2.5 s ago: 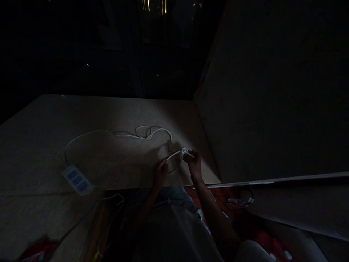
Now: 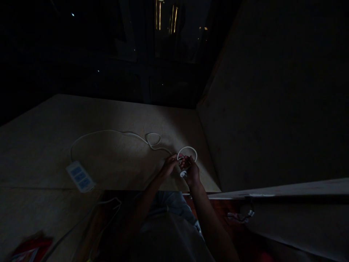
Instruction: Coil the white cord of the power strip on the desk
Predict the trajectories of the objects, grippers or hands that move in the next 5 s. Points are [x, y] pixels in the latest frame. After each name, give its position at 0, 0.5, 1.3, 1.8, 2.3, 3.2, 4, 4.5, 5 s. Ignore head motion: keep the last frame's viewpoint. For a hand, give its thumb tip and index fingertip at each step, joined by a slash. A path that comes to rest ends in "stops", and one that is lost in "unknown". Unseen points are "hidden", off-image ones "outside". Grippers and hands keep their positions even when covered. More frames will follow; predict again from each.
white power strip with cord: [161, 148] [163, 153] [167, 154] [171, 168] [179, 168] [179, 167] [195, 157] [194, 139] [190, 145]
left hand: [182, 160]/[184, 156] [186, 163]/[184, 158] [183, 166]/[181, 156] [174, 153]/[177, 166] [186, 159]/[180, 165] [185, 156]/[186, 158] [184, 154]/[188, 152] [184, 145]/[185, 149] [186, 155]/[185, 150]
right hand: [188, 155]/[186, 158] [196, 160]/[199, 158] [183, 163]/[183, 159] [188, 169]/[185, 163] [190, 172]/[187, 165] [184, 169]/[182, 158] [219, 153]/[214, 159] [219, 146]/[216, 150] unknown

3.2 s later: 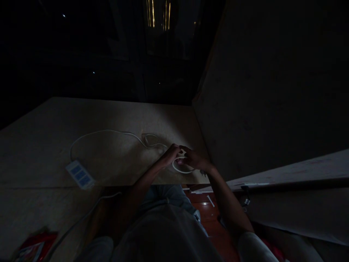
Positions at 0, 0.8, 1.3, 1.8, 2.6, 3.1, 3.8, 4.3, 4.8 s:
white power strip with cord: [176, 162] [189, 151] [188, 133] [185, 139] [177, 148] [176, 149] [172, 168] [175, 173] [175, 159]
left hand: [180, 150]/[181, 152] [179, 148]/[183, 146] [178, 140]/[179, 144] [180, 149]/[180, 144] [174, 143]/[175, 143] [177, 141]/[175, 145] [180, 142]/[179, 147] [185, 143]/[180, 141] [169, 164]/[169, 154]
right hand: [179, 162]/[177, 152] [208, 143]/[205, 150] [212, 139]/[209, 143] unknown

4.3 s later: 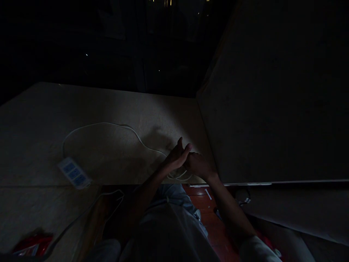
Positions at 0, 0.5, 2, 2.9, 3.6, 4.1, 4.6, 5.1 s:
white power strip with cord: [178, 175] [179, 159] [174, 148] [180, 167] [187, 155] [191, 139] [194, 141] [190, 145]
left hand: [190, 144]/[184, 139] [172, 164]/[171, 153] [170, 143]/[168, 146] [184, 156]/[180, 149] [161, 150]/[161, 145] [171, 146]/[170, 149] [162, 146]/[163, 147] [170, 163]/[168, 161]
right hand: [184, 162]/[183, 161] [195, 153]/[195, 155] unknown

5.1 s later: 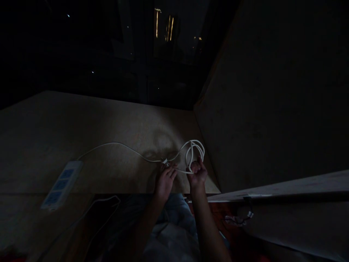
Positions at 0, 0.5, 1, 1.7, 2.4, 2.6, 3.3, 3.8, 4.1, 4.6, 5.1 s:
white power strip with cord: [190, 151] [181, 155] [177, 155] [175, 165] [171, 177] [172, 184] [172, 185] [179, 164] [195, 154] [182, 153] [170, 154]
left hand: [170, 169]/[167, 167] [177, 170]/[172, 163] [178, 162]/[172, 158] [179, 164]/[177, 163] [182, 171]/[182, 161] [185, 176]/[188, 159] [184, 176]/[182, 152] [173, 161]/[175, 156] [163, 158]/[164, 154] [167, 150]/[165, 153] unknown
right hand: [199, 158]/[199, 162] [196, 165]/[195, 166] [189, 166]/[189, 168] [179, 170]/[179, 165] [183, 171]/[186, 157] [186, 172]/[178, 156] [186, 173]/[183, 169] [192, 163]/[190, 165] [210, 156]/[206, 162] [187, 161]/[184, 164] [169, 159]/[165, 156]

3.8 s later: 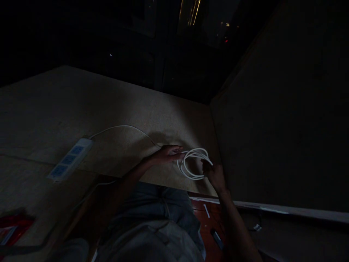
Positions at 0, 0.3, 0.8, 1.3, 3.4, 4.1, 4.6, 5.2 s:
white power strip with cord: [188, 160] [208, 153] [193, 148] [179, 147] [173, 156] [179, 156] [179, 158] [173, 161]
left hand: [183, 156]/[185, 150] [171, 150]/[173, 147] [177, 143]/[174, 145] unknown
right hand: [204, 162]/[200, 163] [225, 158]/[219, 163] [197, 158]/[194, 160] [177, 152]/[174, 149] [183, 157]/[180, 164] [188, 157]/[184, 158] [190, 158]/[185, 159] [184, 159]/[182, 164]

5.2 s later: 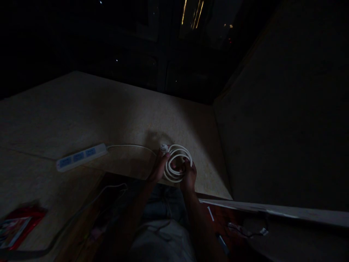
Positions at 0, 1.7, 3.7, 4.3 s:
white power strip with cord: [176, 160] [173, 174] [189, 150] [182, 148]
left hand: [171, 153]/[172, 149] [186, 151]/[184, 152] [188, 157]/[185, 145] [179, 142]/[177, 138]
right hand: [186, 158]/[184, 163] [179, 166]/[178, 142] [186, 151]/[180, 147] [184, 158]/[178, 158]

